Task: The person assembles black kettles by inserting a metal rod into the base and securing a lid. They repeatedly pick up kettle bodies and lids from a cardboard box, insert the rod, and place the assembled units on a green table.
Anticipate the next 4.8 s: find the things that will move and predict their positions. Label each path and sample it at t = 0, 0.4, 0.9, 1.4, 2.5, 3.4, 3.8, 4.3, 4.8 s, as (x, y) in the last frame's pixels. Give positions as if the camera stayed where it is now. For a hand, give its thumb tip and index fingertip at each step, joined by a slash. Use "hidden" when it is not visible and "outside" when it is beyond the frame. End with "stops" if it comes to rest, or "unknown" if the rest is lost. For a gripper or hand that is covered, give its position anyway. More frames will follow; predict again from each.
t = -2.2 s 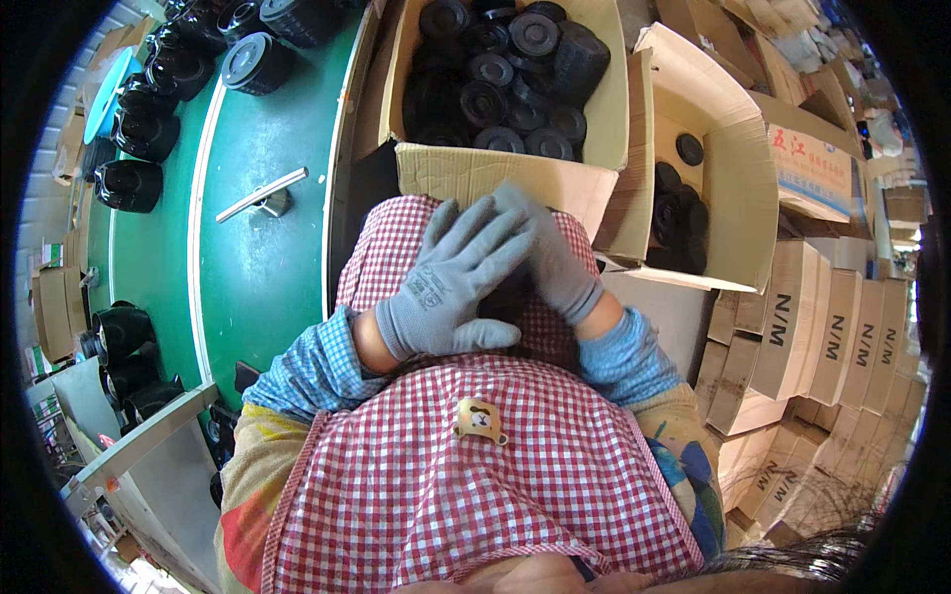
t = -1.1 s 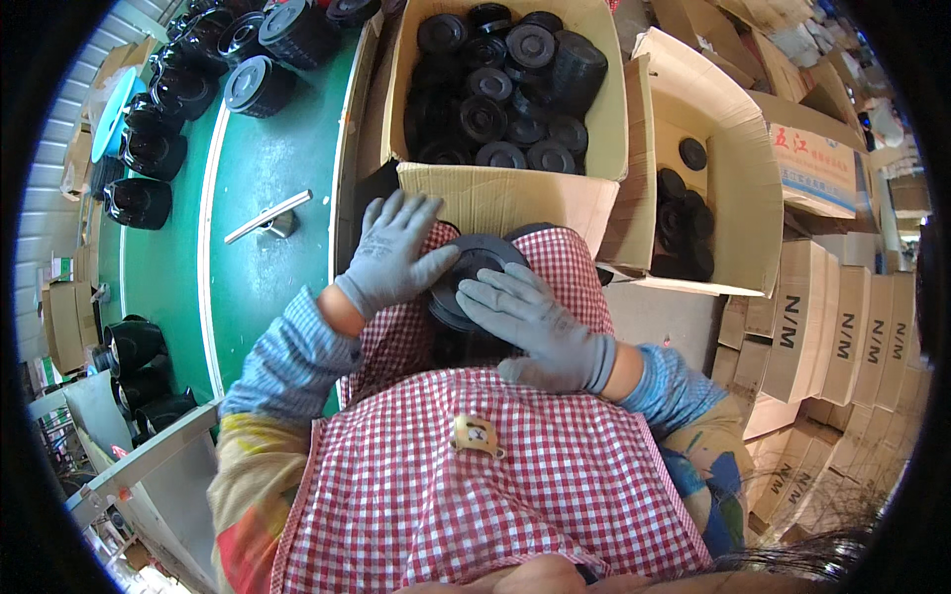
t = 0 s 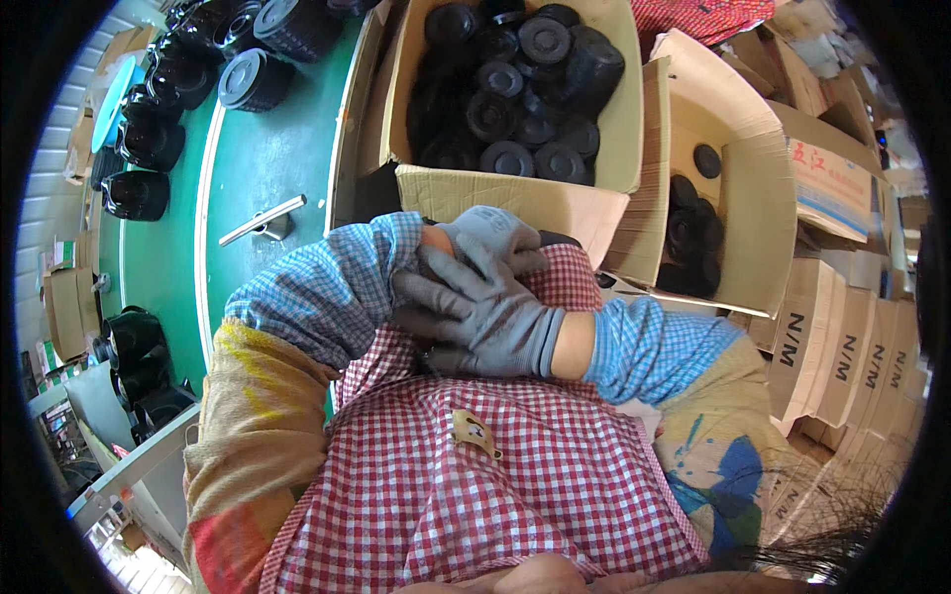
black kettle body: (476, 342) (479, 337) (442, 321) (440, 283) (479, 342) stops
metal T-handle wrench: (267, 221) (267, 221) (267, 221) (267, 221) (446, 254) (499, 292) (492, 283) (497, 265) (525, 262)
left hand: (536, 266)/(521, 253) (442, 351)/(472, 290) (371, 309)/(393, 272) (378, 313)/(386, 236) (378, 264)/(390, 232) (488, 255)/(473, 262) (514, 214)/(520, 207) (569, 402)/(560, 373) (455, 337)/(462, 344)
right hand: (439, 366)/(402, 320) (595, 272)/(597, 228) (503, 420)/(579, 306) (609, 325)/(639, 261) (484, 277)/(473, 191) (520, 310)/(500, 252) (475, 289)/(442, 208) (515, 219)/(447, 201) (536, 297)/(541, 261)

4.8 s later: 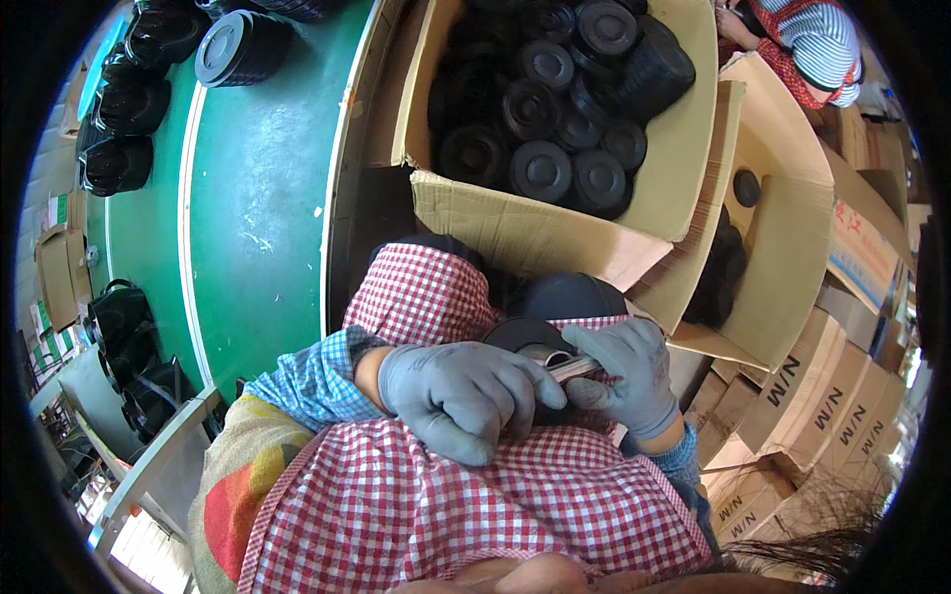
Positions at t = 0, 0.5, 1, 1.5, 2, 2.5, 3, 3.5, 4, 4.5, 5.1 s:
black kettle body: (528, 371) (501, 355) (187, 268) (145, 153) (140, 143) stops
round black base lid: (528, 347) (517, 307) hidden hidden hidden hidden hidden hidden hidden hidden hidden
metal T-handle wrench: (562, 365) (570, 166) (330, 163) (280, 203) stops
black kettle body: (120, 313) (120, 313) (120, 313) (120, 313) (120, 313) (99, 276) (472, 464) (501, 395) (493, 401) (486, 388) (489, 453)
round black base lid: (223, 46) (223, 46) (223, 46) (223, 46) (223, 46) (223, 46) (223, 46) (223, 46) (223, 46) (243, 40) (480, 412)
left hand: (478, 465)/(481, 453) (422, 404)/(451, 400) (202, 322)/(194, 302) (147, 154)/(149, 157) (116, 250)/(99, 271) (127, 288)/(109, 292) (405, 404)/(412, 411) (477, 321)/(495, 279) (463, 284)/(494, 255) (273, 66)/(243, 36) (413, 385)/(464, 296)
right hand: (561, 378)/(572, 332) (604, 176)/(594, 172) (369, 147)/(383, 137) (452, 173)/(452, 154) (595, 224)/(586, 214) (570, 241)/(560, 222) (598, 369)/(536, 291) (553, 347)/(564, 311) (526, 389)/(508, 346) (540, 356)/(533, 309) (615, 356)/(539, 278)

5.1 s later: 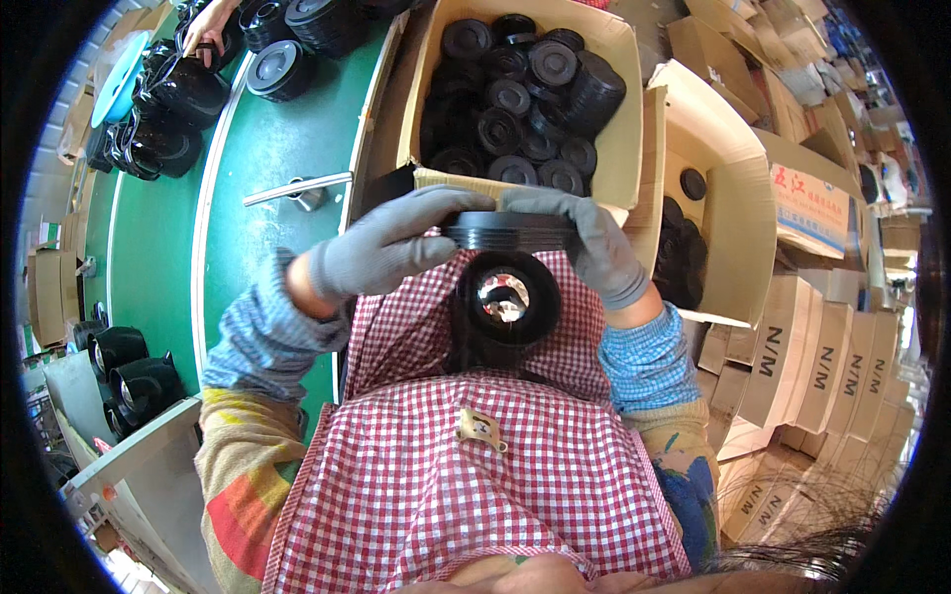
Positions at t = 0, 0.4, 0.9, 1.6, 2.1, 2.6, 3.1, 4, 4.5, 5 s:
black kettle body: (504, 307) (504, 307) (527, 354) (485, 343) (492, 310) (505, 320) (496, 313) (520, 323) (493, 339) (507, 336)
round black base lid: (508, 230) (532, 319) (534, 324) (509, 307) (503, 281) (523, 294) (508, 280) (534, 280) (524, 294) (516, 306)
pair of black kettle bodies: (132, 370) (132, 370) (132, 370) (132, 370) (138, 363) (140, 354) (120, 270) (507, 39) hidden hidden
left hand: (447, 251)/(478, 199) (505, 273)/(527, 278) (511, 294)/(529, 293) (400, 215)/(400, 181) (115, 373)/(107, 364) (111, 357)/(109, 348) (98, 265)/(100, 248) (427, 40)/(440, 28) (553, 254)/(542, 238) (554, 262)/(557, 254)
right hand: (591, 204)/(527, 192) (559, 312)/(543, 305) (540, 305)/(551, 312) (557, 280)/(542, 242) (543, 273)/(528, 234) (548, 269)/(539, 239) (529, 269)/(518, 234) (548, 287)/(537, 233) (482, 359)/(453, 295) (501, 275)/(520, 255)

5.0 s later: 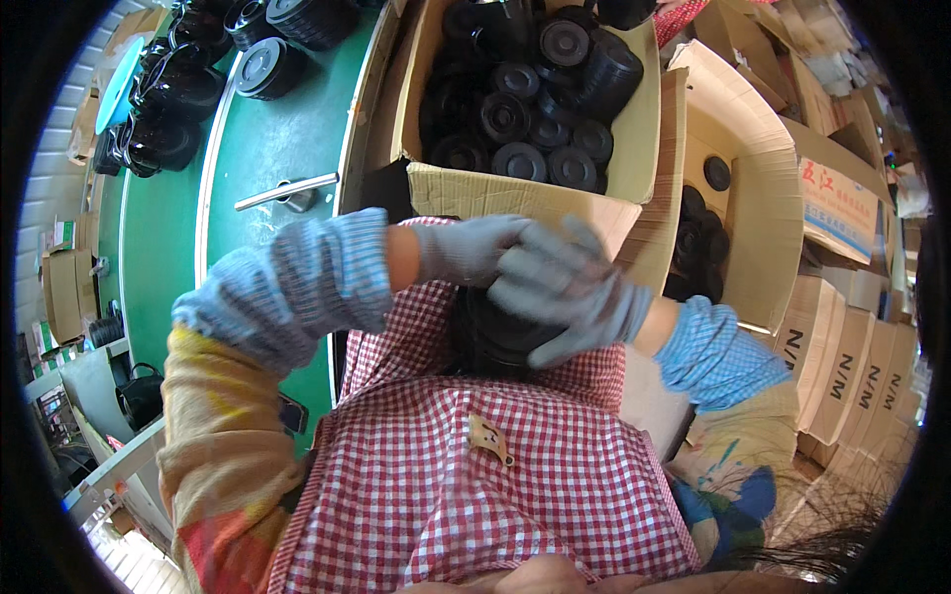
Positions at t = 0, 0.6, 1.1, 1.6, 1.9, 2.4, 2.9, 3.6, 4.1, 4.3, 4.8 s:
metal T-handle wrench: (291, 193) (291, 193) (291, 193) (291, 193) (291, 193) (324, 169) (515, 280) (519, 289) (512, 289) (513, 274) (507, 300)
left hand: (547, 272)/(554, 259) (570, 266)/(566, 255) (564, 283)/(570, 270) (531, 284)/(560, 273) (594, 285)/(573, 266) (295, 196)/(289, 193) (470, 280)/(474, 258) (520, 256)/(493, 259) (511, 249)/(491, 257) (555, 242)/(537, 244) (555, 427)/(560, 399)
right hand: (500, 274)/(522, 252) (435, 382)/(407, 324) (487, 356)/(451, 337) (502, 361)/(463, 323) (437, 361)/(401, 337) (526, 257)/(526, 192) (555, 306)/(545, 253) (541, 362)/(511, 298) (539, 371)/(502, 307) (474, 437)/(438, 317) (609, 284)/(489, 225)

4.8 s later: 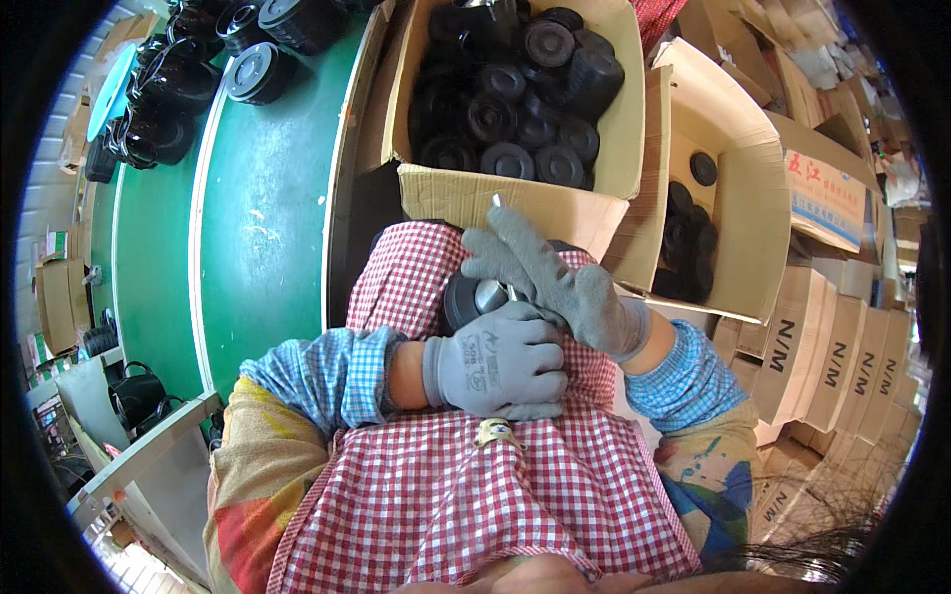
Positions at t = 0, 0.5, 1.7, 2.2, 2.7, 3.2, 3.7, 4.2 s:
metal T-handle wrench: (502, 293) (524, 282) (588, 219) (316, 182) (279, 203) stops
black kettle body: (465, 309) (465, 309) (482, 313) (165, 216) (137, 185) stops
round black base lid: (480, 296) (480, 296) (486, 271) hidden hidden hidden hidden hidden
black kettle body: (135, 398) (135, 398) (135, 398) (135, 398) (135, 398) (135, 398) (127, 377) (156, 212)
left hand: (555, 416)/(558, 388) (463, 346)/(467, 354) (441, 354)/(472, 351) (191, 256)/(180, 242) (160, 194)/(153, 199) (122, 343)/(103, 362) (135, 372)/(123, 376) (180, 273)/(155, 276)
right hand: (600, 269)/(482, 220) (529, 324)/(538, 270) (598, 229)/(593, 196) (352, 198)/(348, 149) (376, 177)/(372, 141) (530, 182)/(527, 161) (565, 228)/(563, 203) (518, 223)/(512, 172)

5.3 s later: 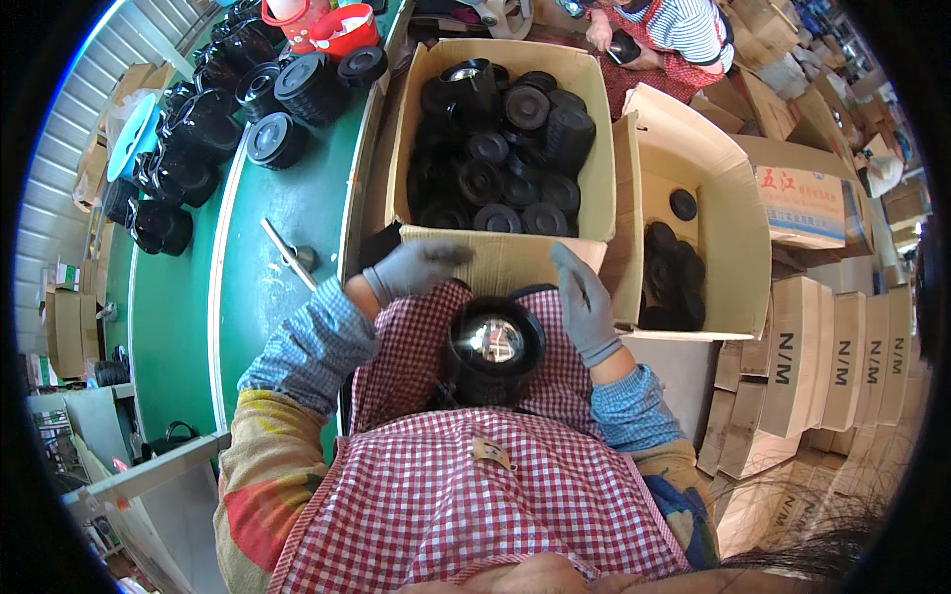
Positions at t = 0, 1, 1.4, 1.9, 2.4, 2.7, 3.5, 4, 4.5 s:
black kettle body: (492, 349) (492, 349) (492, 349) (492, 349) (498, 378) (499, 381) (498, 377) (493, 381) (508, 377)
round black base lid: hidden (439, 180) (450, 156) (505, 307) (505, 343) (503, 346) (507, 340) (508, 343) (516, 356)
left hand: (444, 267)/(464, 247) (446, 200)/(430, 192) (437, 166)/(437, 151) (463, 280)/(496, 277) (483, 313)/(504, 319) (482, 324)/(503, 325) (497, 342)/(505, 323) (491, 335)/(503, 328) (517, 408)/(536, 312)
right hand: (559, 275)/(557, 253) (526, 264)/(523, 247) (536, 260)/(532, 241) (546, 309)/(514, 298) (532, 337)/(514, 333) (531, 334)/(515, 338) (519, 327)/(508, 306) (523, 334)/(511, 317) (533, 316)/(531, 276)

